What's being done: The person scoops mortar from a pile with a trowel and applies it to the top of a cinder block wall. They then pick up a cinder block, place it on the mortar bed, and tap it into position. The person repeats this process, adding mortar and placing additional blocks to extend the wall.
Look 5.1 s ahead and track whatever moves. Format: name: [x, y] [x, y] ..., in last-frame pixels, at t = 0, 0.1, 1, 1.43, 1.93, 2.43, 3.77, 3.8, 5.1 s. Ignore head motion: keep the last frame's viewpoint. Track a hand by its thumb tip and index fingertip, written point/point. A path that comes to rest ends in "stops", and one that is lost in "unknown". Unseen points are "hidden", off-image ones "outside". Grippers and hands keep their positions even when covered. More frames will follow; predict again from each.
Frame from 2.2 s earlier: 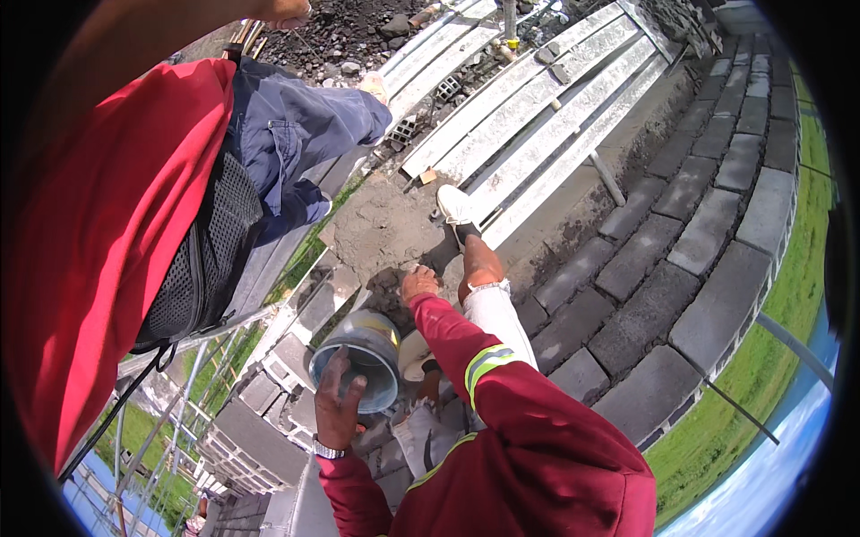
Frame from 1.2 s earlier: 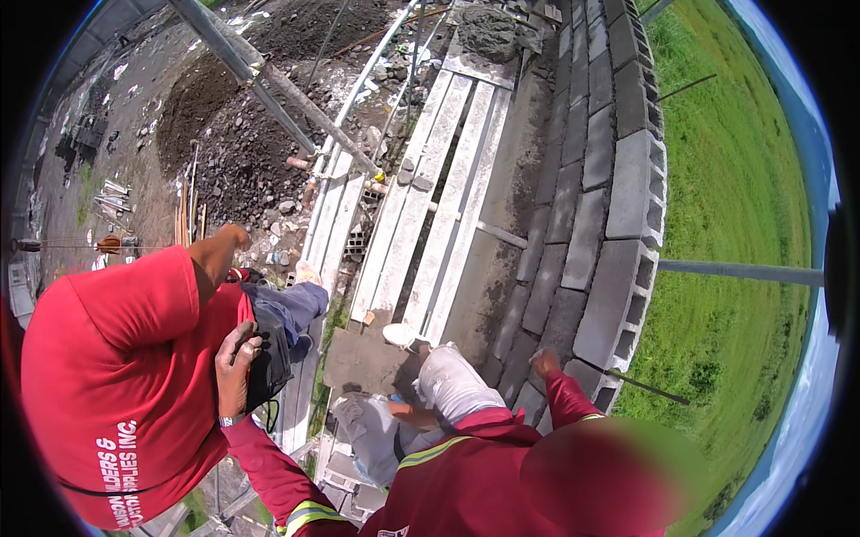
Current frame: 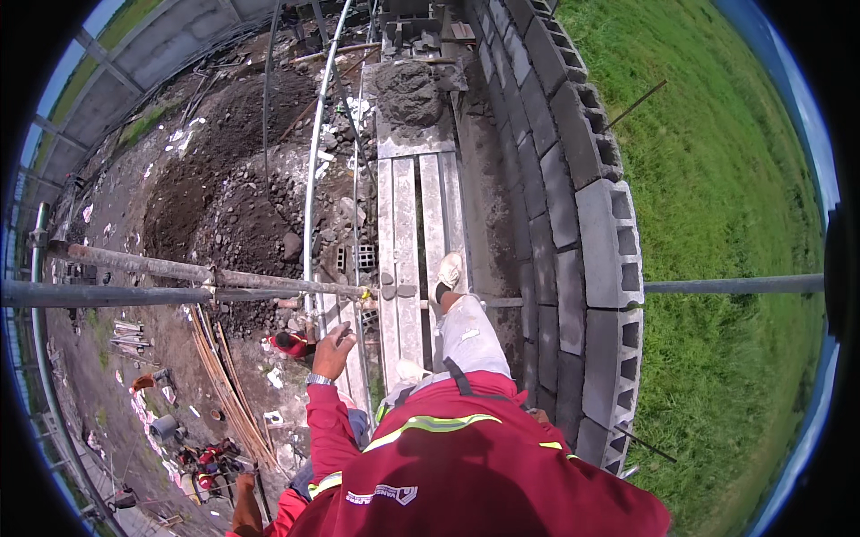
broken U-shaped cinder block piece: hidden hidden hidden [427, 28] [427, 28] [427, 26] [400, 30] [395, 30] [357, 76]
left hand: [353, 338]/[346, 325] [347, 331]/[339, 322] [381, 210]/[379, 214] [360, 102]/[359, 109] [378, 157]/[379, 164] [411, 126]/[410, 136] [466, 165]/[466, 174] [457, 174]/[458, 183] [512, 122]/[512, 123]
right hand: [524, 407]/[521, 406] [520, 393]/[517, 393] [547, 88]/[544, 89] [512, 65]/[515, 70] [509, 49]/[513, 52] [427, 47]/[434, 49] [402, 34]/[406, 36] [396, 34]/[401, 34] [335, 86]/[340, 83]

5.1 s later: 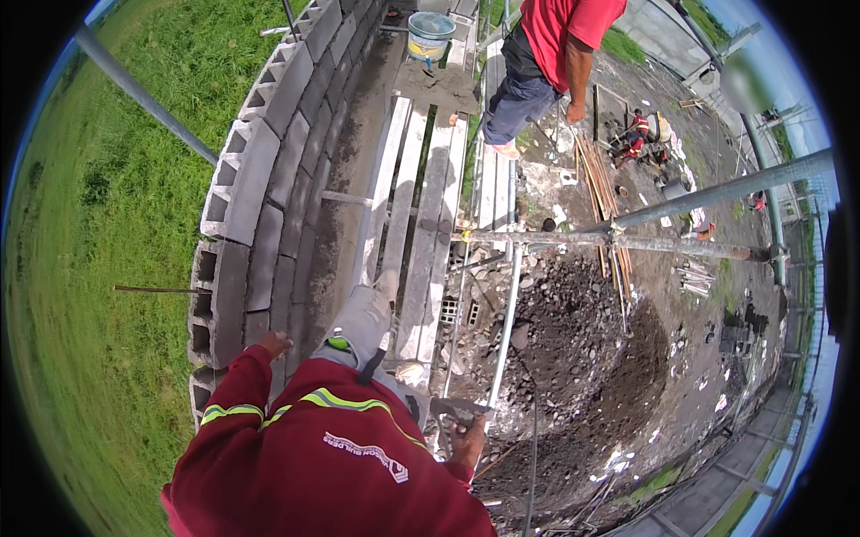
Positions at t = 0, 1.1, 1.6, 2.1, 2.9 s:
broken U-shaped cinder block piece: [457, 411] [393, 10] outside outside outside
left hand: [290, 343]/[289, 344] [385, 54]/[398, 62] [415, 10]/[421, 19] [437, 9]/[440, 15] outside
right hand: [479, 415]/[473, 419] [413, 50]/[409, 56] [436, 7]/[440, 18] [438, 8]/outside outside

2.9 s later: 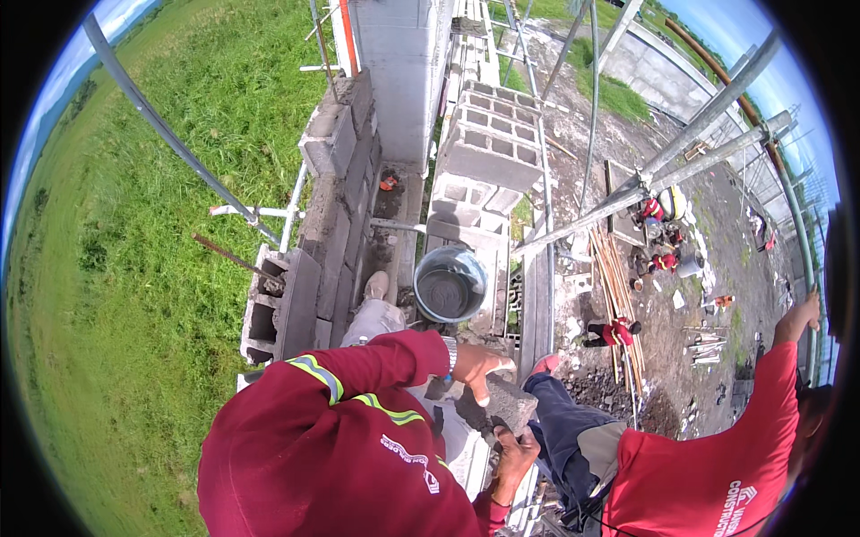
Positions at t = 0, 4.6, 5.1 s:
broken U-shaped cinder block piece: [497, 403] [332, 72] [331, 67]
left hand: [481, 403]/[511, 366] [342, 77]/[337, 67] [337, 71]/[334, 61]

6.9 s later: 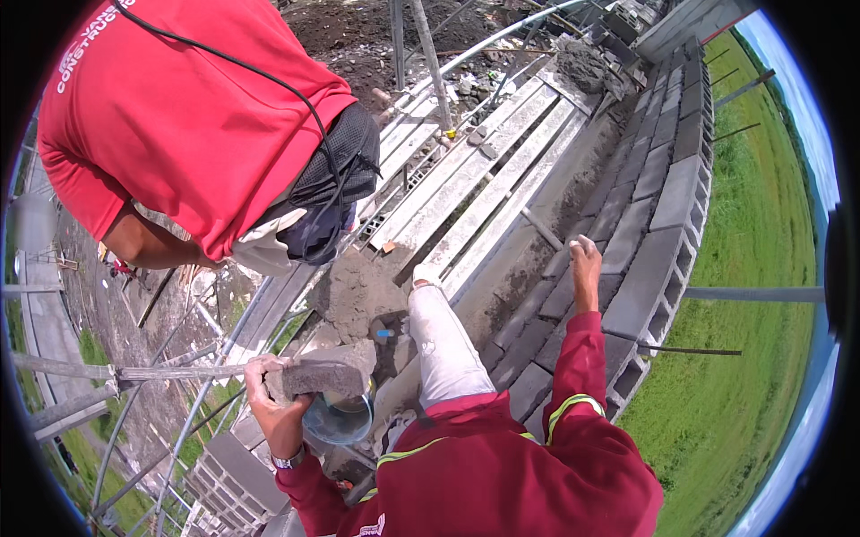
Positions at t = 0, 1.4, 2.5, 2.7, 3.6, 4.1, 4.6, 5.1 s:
broken U-shaped cinder block piece: [327, 372] [428, 125] [591, 39] [620, 34] [660, 30] [681, 69] [674, 73] [619, 47]
left hand: [308, 392]/[278, 368] [418, 122]/[396, 99] [590, 28]/[577, 20] [619, 24]/[607, 17] [635, 7]/[626, 8] [538, 29]/[534, 32] [572, 54]/[565, 59] [613, 31]/[607, 33]
right hand: [574, 243]/[578, 237] [532, 344]/[529, 346] [596, 218]/[595, 219] [644, 144]/[640, 151] [665, 35]/[668, 40] [683, 75]/[689, 81] [673, 79]/[677, 82] [627, 53]/[625, 51]

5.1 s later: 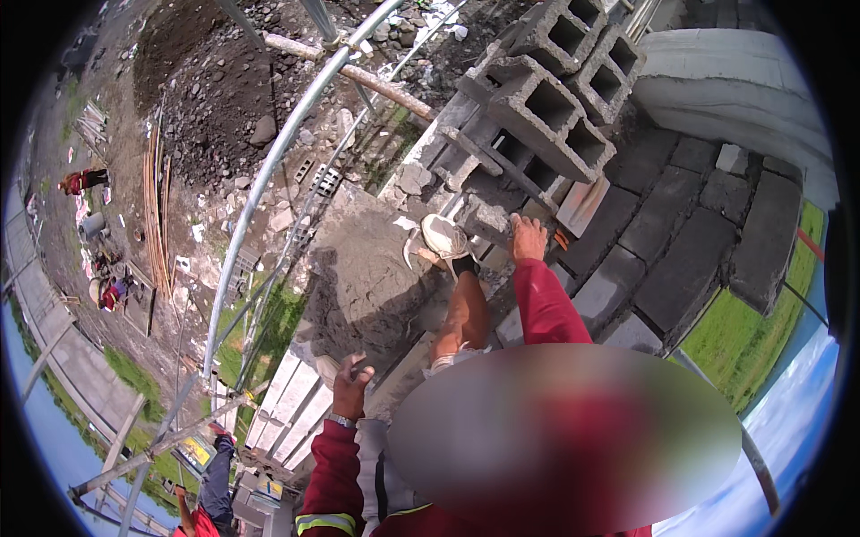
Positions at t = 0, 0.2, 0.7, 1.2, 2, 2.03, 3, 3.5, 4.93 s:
broken U-shaped cinder block piece: [492, 222] [483, 208] [482, 197] [482, 197] [482, 197] [482, 197] [482, 197] [482, 197] hidden
broken cinder block piece with square face: [460, 161] [460, 161] [468, 156] [436, 174] [410, 193] [410, 193] [393, 195] [436, 167] [425, 201]
thin flat cinder block fragment: hidden hidden hidden hidden hidden hidden [429, 174] [554, 239] [474, 184]
left hand: [371, 371]/[362, 356] [413, 283]/[390, 266] [466, 183]/[452, 169] [444, 216]/[426, 211] [393, 213]/[395, 211] [394, 213]/[395, 210] [391, 209]/[391, 205] [476, 189]/[451, 179] [414, 206]/[391, 207]
right hand: [514, 237]/[515, 224] [498, 203]/[495, 194] [511, 226]/[520, 213] [461, 173]/[475, 177] [430, 161]/[447, 147] [428, 157]/[448, 137] [427, 162]/[429, 149] [573, 219]/[547, 211] [462, 168]/[478, 165]

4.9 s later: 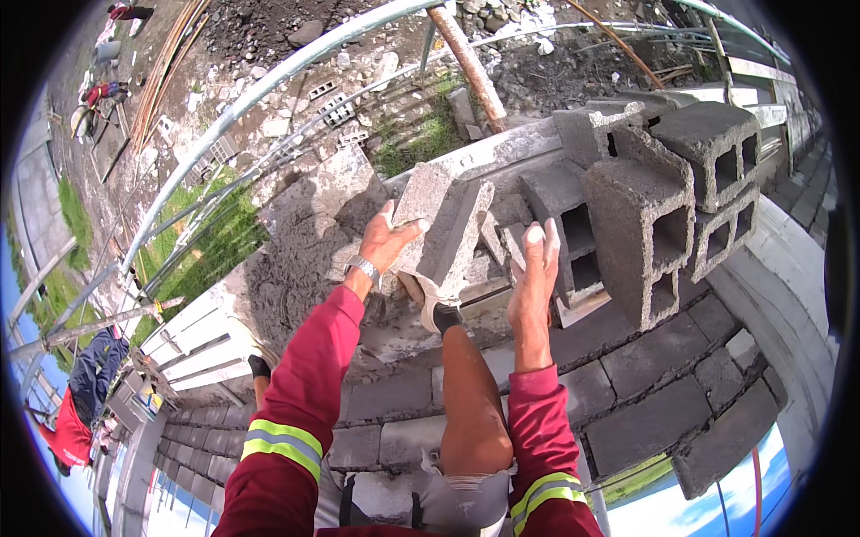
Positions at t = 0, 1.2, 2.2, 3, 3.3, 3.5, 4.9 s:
broken cinder block piece with square face: [441, 226] [456, 216] hidden hidden hidden hidden hidden
thin flat cinder block fragment: [516, 250] [576, 348] [103, 430] [109, 426] [110, 425] [111, 428] [120, 452]
left hand: [425, 225]/[394, 204] [399, 328]/[394, 315] [262, 488]/[268, 481] [246, 472]/[249, 467] [216, 476]/[218, 470] [210, 468]/[214, 462] [125, 471]/[126, 465]
right hand: [519, 229]/[530, 225] [580, 350]/[571, 328] [105, 443]/[107, 420] [125, 402]/[121, 388] [109, 430]/[110, 419] [110, 434]/[109, 420] [116, 454]/[122, 449]

